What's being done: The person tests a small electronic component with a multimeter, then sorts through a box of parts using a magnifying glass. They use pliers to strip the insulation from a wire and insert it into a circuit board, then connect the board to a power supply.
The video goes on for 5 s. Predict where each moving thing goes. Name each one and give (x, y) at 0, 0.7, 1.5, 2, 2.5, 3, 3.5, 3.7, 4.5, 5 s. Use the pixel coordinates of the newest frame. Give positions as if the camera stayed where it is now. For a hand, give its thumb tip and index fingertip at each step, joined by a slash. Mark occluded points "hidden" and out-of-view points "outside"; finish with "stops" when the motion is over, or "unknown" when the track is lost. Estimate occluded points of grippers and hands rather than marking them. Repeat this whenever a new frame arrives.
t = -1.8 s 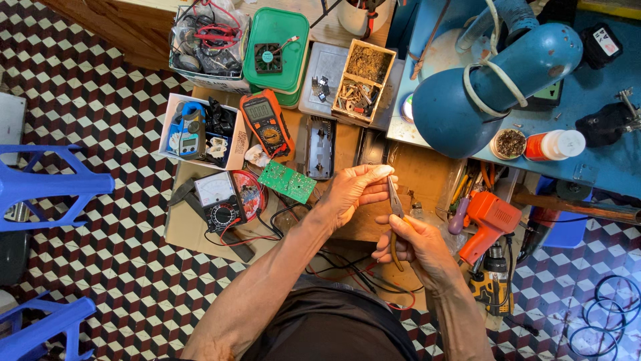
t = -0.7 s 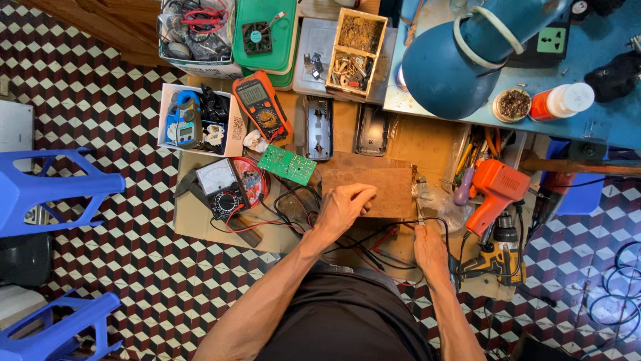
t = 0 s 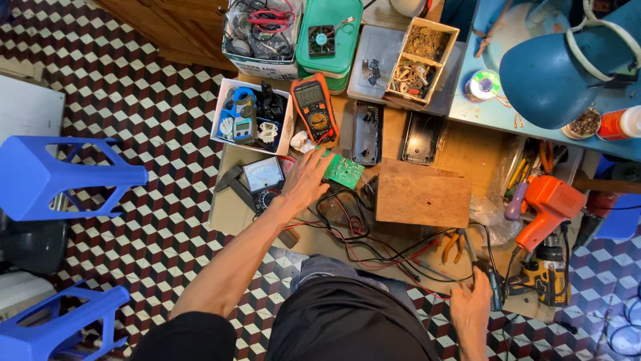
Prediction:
green circuit board with attached black cables: (339, 168) (337, 178) (354, 216) (417, 201) (419, 201) (417, 202) (419, 203) (424, 209) (398, 200) (393, 196)
left hand: (328, 186)/(333, 151) (324, 191)/(332, 155) (339, 250)/(349, 180) (396, 189)/(416, 211) (395, 180)/(433, 231) (395, 181)/(427, 206) (404, 189)/(421, 208) (413, 198)/(421, 210) (382, 175)/(408, 208) (384, 183)/(400, 203)
right hand: (455, 278)/(477, 263) (423, 301)/(443, 291) (372, 238)/(375, 213) (406, 263)/(393, 248) (407, 266)/(401, 246) (441, 253)/(431, 231) (436, 258)/(417, 248) (438, 265)/(402, 255) (436, 269)/(408, 248) (422, 259)/(403, 238)

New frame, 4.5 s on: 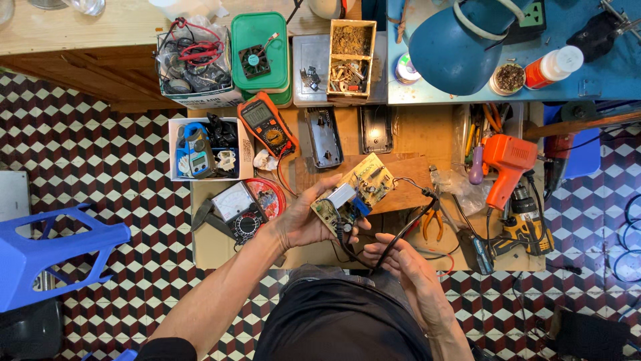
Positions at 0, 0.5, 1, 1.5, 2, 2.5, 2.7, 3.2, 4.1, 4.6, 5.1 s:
green circuit board with attached black cables: (353, 196) (348, 193) (371, 188) (382, 181) (388, 181) (381, 178) (378, 179) (373, 180) (370, 180) (366, 174) (368, 172)
left hand: (334, 176)/(367, 200) (336, 182)/(360, 197) (370, 220)/(349, 154) (376, 212)/(360, 143) (386, 208)/(366, 151) (381, 206)/(356, 151) (379, 207)/(353, 152) (374, 220)/(350, 155) (367, 209)/(347, 171) (363, 202)/(347, 168) (361, 200)/(347, 165)
right hand: (405, 252)/(379, 238) (391, 245)/(373, 229) (404, 234)/(384, 225) (452, 219)/(450, 210) (439, 197)/(445, 188) (414, 194)/(420, 183) (413, 181)/(412, 173) (408, 179)/(404, 173) (418, 180)/(416, 173) (407, 185)/(407, 175) (401, 186)/(404, 181)

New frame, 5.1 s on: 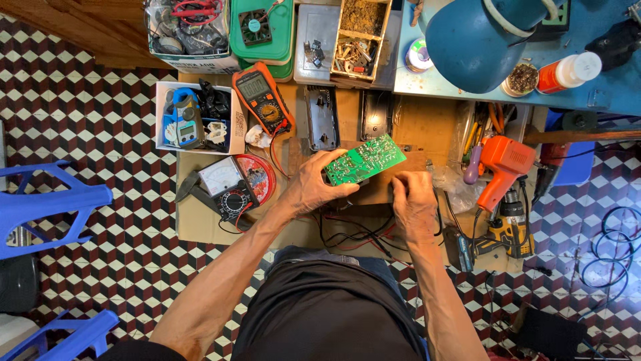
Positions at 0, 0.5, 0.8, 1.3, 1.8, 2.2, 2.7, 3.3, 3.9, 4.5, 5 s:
green circuit board with attached black cables: (365, 161) (370, 163) (387, 176) (393, 187) (378, 188) (378, 187) (376, 183) (383, 174) (382, 171) (380, 177) (386, 169)
left hand: (354, 190)/(344, 152) (351, 189)/(355, 144) (360, 188)/(389, 150) (358, 178)/(407, 166) (370, 161)/(409, 142) (360, 185)/(353, 173) (364, 175)/(359, 166) (376, 160)/(374, 149) (379, 157)/(370, 143) (373, 162)/(368, 152) (381, 161)/(372, 143)
right hand: (397, 180)/(400, 174) (427, 185)/(428, 184) (430, 208)/(426, 208) (428, 189)/(424, 186) (403, 211)/(403, 209) (406, 194)/(410, 185) (401, 152)/(394, 151) (412, 140)/(405, 141) (409, 139)/(403, 140) (408, 144)/(402, 143) (420, 146)/(415, 141)

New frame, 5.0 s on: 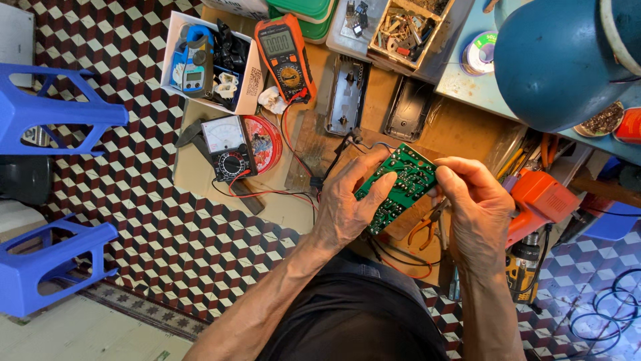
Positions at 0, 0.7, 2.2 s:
green circuit board with attached black cables: (395, 188) (388, 205) (389, 202)
left hand: (391, 179)/(387, 152) (381, 200)/(378, 172) (411, 231)/(376, 171)
right hand: (444, 172)/(439, 163) (440, 188)/(437, 177) (436, 185)/(435, 179)

